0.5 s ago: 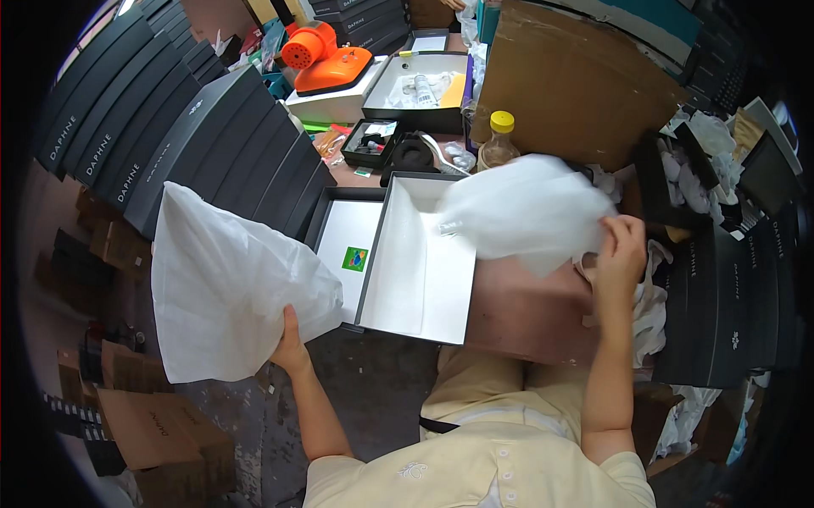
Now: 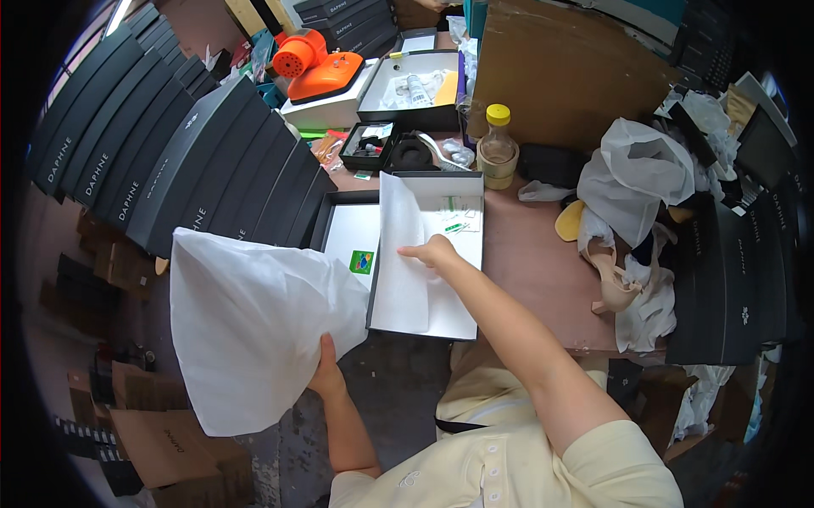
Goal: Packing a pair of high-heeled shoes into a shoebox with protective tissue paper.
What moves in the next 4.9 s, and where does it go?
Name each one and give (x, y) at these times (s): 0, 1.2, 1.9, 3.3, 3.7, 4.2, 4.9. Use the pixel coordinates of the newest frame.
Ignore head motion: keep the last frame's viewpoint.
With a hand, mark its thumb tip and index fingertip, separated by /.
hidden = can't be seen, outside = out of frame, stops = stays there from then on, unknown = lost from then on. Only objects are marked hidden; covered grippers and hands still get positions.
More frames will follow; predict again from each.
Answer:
shoe wrapped in a white bag: (261, 325) (425, 314) (422, 300) stops
white tissue shoe bag: (635, 178) (635, 178) (658, 249) (541, 262) (517, 236) (601, 261) (574, 284)
beige high-heeled shoe: (614, 284) (614, 284) (614, 284) (624, 387) (603, 343) (611, 339) hidden
white tissue lining sheet: (402, 254) (439, 234) (440, 222) stops
left hand: (323, 333)/(285, 329) (400, 331)/(393, 314) (552, 247)/(528, 183) (568, 172)/(551, 162) (587, 257)/(589, 253) (598, 286)/(609, 254) (578, 167)/(606, 189)
right hand: (398, 253)/(425, 255) (404, 294)/(429, 278) (748, 231)/(737, 230) (691, 391)/(671, 394) (664, 350)/(636, 338) (653, 371)/(630, 363) (593, 455)/(592, 438)

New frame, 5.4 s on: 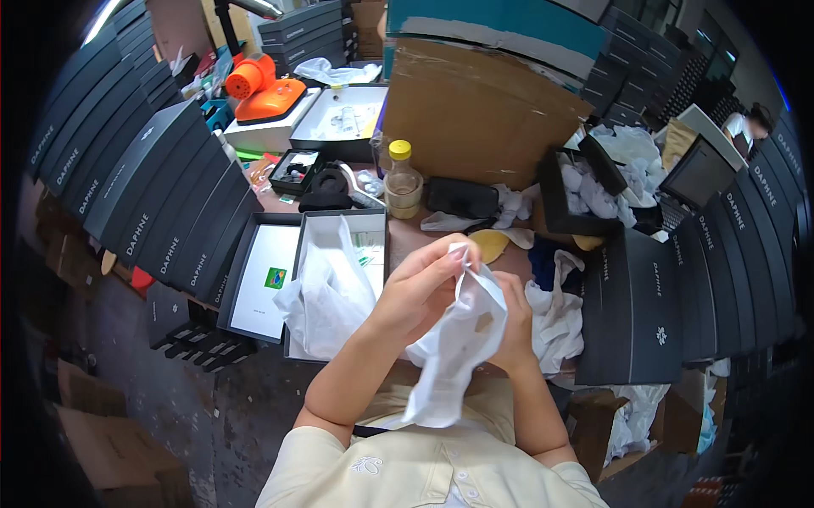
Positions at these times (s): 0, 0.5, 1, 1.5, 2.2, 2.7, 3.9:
white tissue shoe bag: (458, 338) (487, 374) (485, 312) (371, 292) (349, 279) hidden hidden
dark Daphne shoebox lid: (262, 277) (262, 277) (262, 277) (262, 277) (265, 277) (372, 256) (346, 283)
left hand: (458, 249)/(472, 265) (468, 337)/(497, 337) (404, 292)/(402, 285) (352, 310)/(336, 265) (242, 329)/(243, 323) (377, 390)/(387, 381) (268, 286)/(293, 278)
right hand: (457, 323)/(483, 280) (484, 357)/(492, 328) (511, 265)/(519, 236) (336, 251)/(331, 228) (347, 295)/(345, 273) (463, 259)/(433, 236) (375, 258)/(397, 274)

